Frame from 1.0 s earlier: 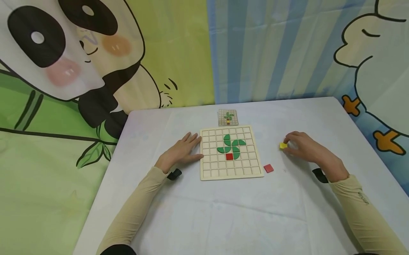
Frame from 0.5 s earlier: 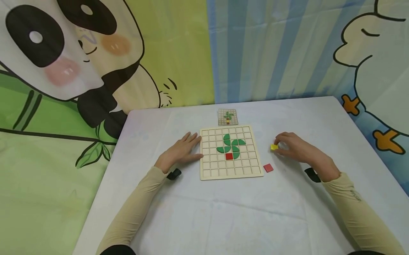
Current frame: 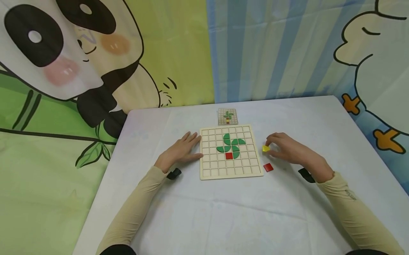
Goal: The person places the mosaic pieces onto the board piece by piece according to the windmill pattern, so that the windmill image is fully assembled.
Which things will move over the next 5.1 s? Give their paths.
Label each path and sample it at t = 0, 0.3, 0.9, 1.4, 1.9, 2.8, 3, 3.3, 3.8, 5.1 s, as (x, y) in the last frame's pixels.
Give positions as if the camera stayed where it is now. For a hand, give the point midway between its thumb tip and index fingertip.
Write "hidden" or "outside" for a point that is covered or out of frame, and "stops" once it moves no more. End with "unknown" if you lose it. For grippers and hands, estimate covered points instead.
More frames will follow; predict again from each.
yellow square mosaic tile: (266, 149) (258, 153) (240, 161) (231, 164) stops
right hand: (267, 152) (259, 155) (240, 164) (231, 164) (228, 165) (230, 165) (232, 165) (235, 164) (241, 164) (266, 170)

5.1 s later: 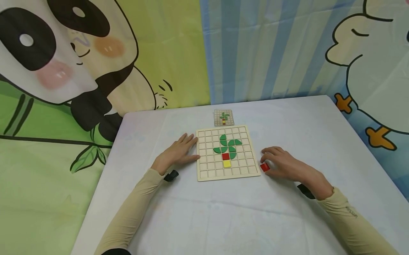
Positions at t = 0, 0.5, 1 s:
red square mosaic tile: (265, 167) (264, 166) (255, 166)
right hand: (263, 169) (264, 169) (254, 169)

